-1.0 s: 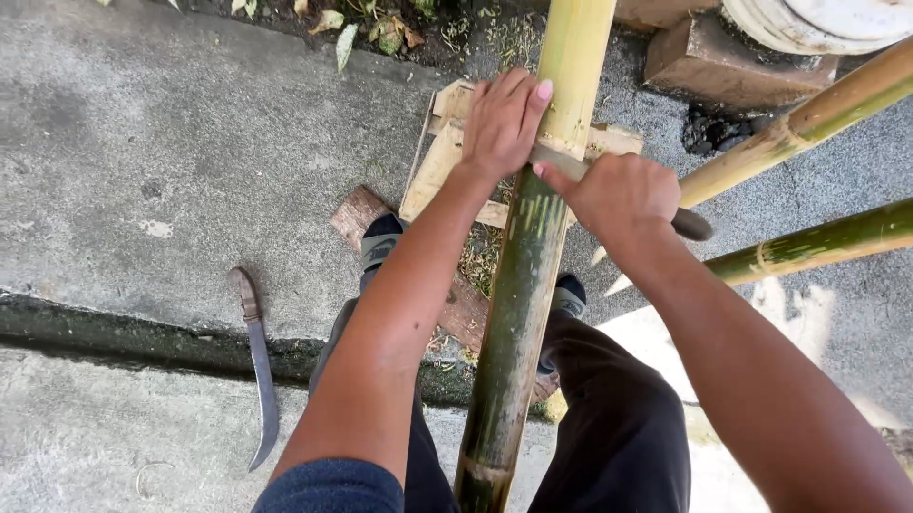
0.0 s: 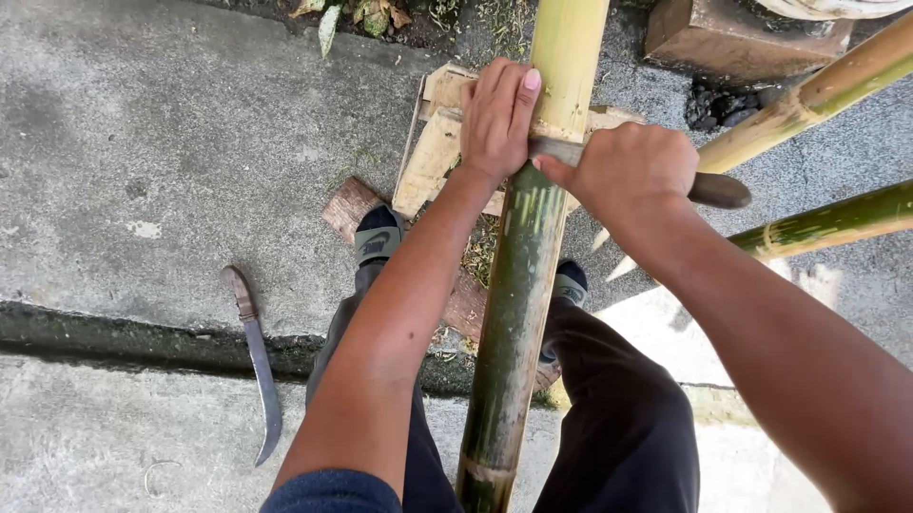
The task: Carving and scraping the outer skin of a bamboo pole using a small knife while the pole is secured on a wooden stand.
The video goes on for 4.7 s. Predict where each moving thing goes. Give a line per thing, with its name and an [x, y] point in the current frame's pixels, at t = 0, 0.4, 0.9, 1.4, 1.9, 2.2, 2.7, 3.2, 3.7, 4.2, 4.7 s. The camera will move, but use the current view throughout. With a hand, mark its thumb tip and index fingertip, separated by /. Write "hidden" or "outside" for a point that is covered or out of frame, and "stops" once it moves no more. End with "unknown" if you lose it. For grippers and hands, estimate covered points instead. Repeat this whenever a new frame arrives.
small knife with dark wooden handle: [573, 154] [574, 150] [579, 147] [587, 159] [584, 170] [595, 147] [598, 132] [598, 135] [606, 144] [601, 144] [597, 141]
left hand: [529, 78]/[533, 69] [533, 64]/[530, 78] [531, 74]/[532, 76] [537, 81]/[531, 85] [547, 78]/[537, 78] [555, 61]/[536, 76] [573, 28]/[549, 42] [552, 51]/[534, 61] [562, 72]/[537, 56] [571, 53]/[543, 45] [551, 67]/[528, 57]
right hand: [544, 169]/[625, 200] [534, 164]/[607, 201] [543, 167]/[618, 192] [550, 172]/[629, 206] [546, 166]/[610, 205] [551, 163]/[616, 193] [560, 133]/[613, 172] [562, 144]/[620, 176] [565, 160]/[623, 178] [569, 146]/[623, 180] [564, 152]/[625, 186]

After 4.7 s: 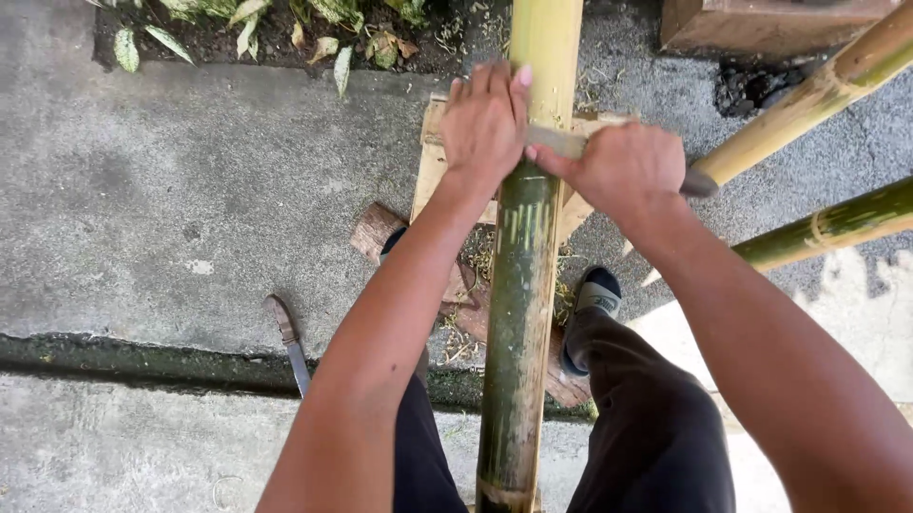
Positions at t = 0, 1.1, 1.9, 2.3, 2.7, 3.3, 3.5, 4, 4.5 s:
small knife with dark wooden handle: [573, 145] [564, 164] [569, 179] [568, 158] [572, 147] [570, 170] [570, 131] [570, 119] [575, 123]
left hand: [517, 78]/[499, 70] [508, 93]/[498, 73] [513, 123]/[503, 97] [517, 86]/[509, 89] [520, 84]/[514, 76] [515, 99]/[512, 86] [517, 80]/[514, 73] [515, 69]/[511, 60] [524, 48]/[514, 34]
right hand: [536, 163]/[608, 188] [529, 180]/[606, 200] [534, 200]/[616, 221] [532, 179]/[613, 201] [537, 172]/[619, 196] [534, 175]/[618, 198] [532, 158]/[613, 183] [536, 133]/[613, 162] [537, 124]/[617, 154]

